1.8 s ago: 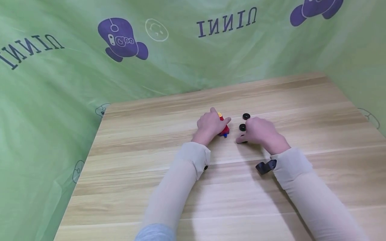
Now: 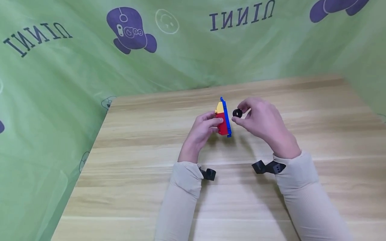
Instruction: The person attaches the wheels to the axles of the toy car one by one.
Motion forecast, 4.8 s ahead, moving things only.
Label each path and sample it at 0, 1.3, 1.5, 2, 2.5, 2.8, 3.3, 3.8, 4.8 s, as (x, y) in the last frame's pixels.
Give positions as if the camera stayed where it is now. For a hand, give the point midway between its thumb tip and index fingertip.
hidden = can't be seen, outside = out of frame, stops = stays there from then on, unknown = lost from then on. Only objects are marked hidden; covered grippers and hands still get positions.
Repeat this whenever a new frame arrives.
black toy wheel: (238, 113) (229, 108) (229, 108) (229, 108) (229, 110) (230, 110) (229, 109) (231, 109) (222, 104)
left hand: (224, 116) (226, 119) (226, 119) (226, 119) (228, 121) (227, 122) (228, 122) (229, 122) (221, 116)
right hand: (237, 114) (227, 110) (227, 110) (227, 110) (228, 112) (229, 113) (229, 113) (230, 112) (243, 104)

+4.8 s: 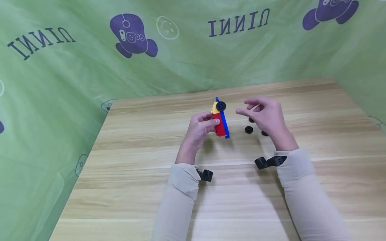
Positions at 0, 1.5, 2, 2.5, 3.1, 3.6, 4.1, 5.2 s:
black toy wheel: (252, 120) (251, 115) (246, 112) (245, 115) (242, 113) (241, 111) (239, 112) (236, 111)
right hand: (241, 106) (252, 115) (246, 113) (246, 115) (240, 115) (240, 112) (239, 113) (235, 112)

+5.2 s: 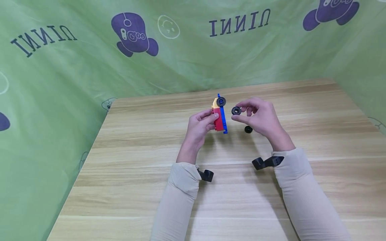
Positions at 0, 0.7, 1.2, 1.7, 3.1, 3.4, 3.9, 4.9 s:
black toy wheel: (221, 101) (221, 101) (220, 100) (218, 100) (215, 97) (217, 96) (218, 94) (211, 102)
black toy wheel: (236, 111) (231, 117) (227, 121) (225, 121) (226, 119) (225, 118) (226, 117) (218, 123)
right hand: (235, 112) (230, 120) (227, 124) (226, 124) (227, 122) (226, 123) (227, 121) (226, 119)

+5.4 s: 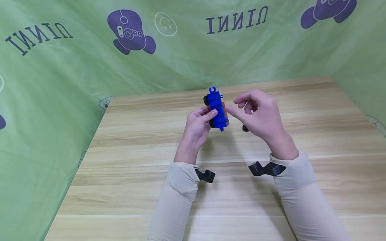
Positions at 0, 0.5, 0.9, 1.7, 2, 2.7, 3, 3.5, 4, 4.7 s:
red, yellow and blue toy car: (218, 109) (217, 110) (218, 108) (220, 112) (219, 112) (222, 114) (223, 116) (226, 118) stops
black toy wheel: (206, 100) (204, 100) (208, 98) (212, 101) (211, 102) (214, 104) (216, 106) (219, 108) stops
black toy wheel: (212, 124) (209, 124) (212, 120) (215, 123) (214, 124) (216, 126) (216, 128) (218, 130) stops
black toy wheel: (245, 128) (245, 128) (245, 128) (245, 128) (245, 128) (243, 128) (241, 127) (243, 105) (239, 103) (231, 106)
left hand: (218, 107) (215, 106) (218, 103) (220, 110) (218, 109) (220, 112) (222, 113) (225, 116) (227, 117) (228, 117)
right hand: (233, 107) (252, 96) (256, 94) (254, 104) (255, 121) (243, 130) (240, 128) (243, 104) (239, 104) (232, 107)

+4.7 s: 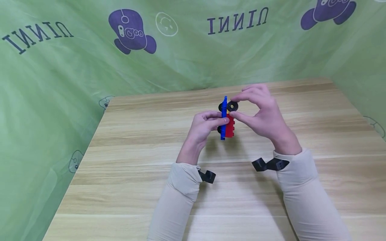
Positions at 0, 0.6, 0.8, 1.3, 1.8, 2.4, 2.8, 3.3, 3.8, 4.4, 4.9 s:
black toy wheel: (220, 129) (220, 130) (221, 131) (223, 131) (224, 133) (225, 133) (227, 134) (226, 132) (221, 130) (217, 128) (216, 128)
black toy wheel: (232, 106) (229, 108) (228, 109) (229, 109) (229, 110) (228, 111) (227, 111) (226, 110) (223, 109) (215, 105) (213, 103)
left hand: (228, 117) (229, 118) (230, 118) (231, 120) (232, 122) (232, 122) (233, 121) (232, 120) (228, 118) (221, 114) (219, 114)
right hand: (233, 107) (230, 109) (229, 110) (230, 110) (229, 112) (228, 113) (227, 113) (227, 112) (224, 112) (241, 119) (263, 130)

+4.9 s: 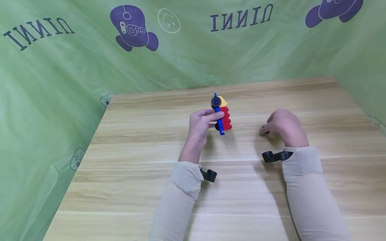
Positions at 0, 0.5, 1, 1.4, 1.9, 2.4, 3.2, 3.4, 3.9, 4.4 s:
red, yellow and blue toy car: (223, 114) (222, 114) (219, 113) (220, 112) (220, 112) (220, 110) (221, 110) (221, 110) (218, 110) (214, 109)
black toy wheel: (216, 102) (216, 101) (213, 100) (213, 100) (212, 100) (212, 99) (213, 100) (213, 100) (210, 102) (205, 102)
black toy wheel: (265, 130) (261, 129) (250, 112) (248, 109) (244, 111) (236, 116) (224, 122) (223, 121) (222, 122) (218, 121)
left hand: (222, 112) (221, 111) (219, 110) (219, 110) (220, 109) (220, 108) (221, 108) (220, 108) (218, 107) (215, 106)
right hand: (265, 129) (262, 132) (251, 113) (250, 110) (245, 112) (236, 118) (225, 122) (225, 122) (223, 123) (219, 123)

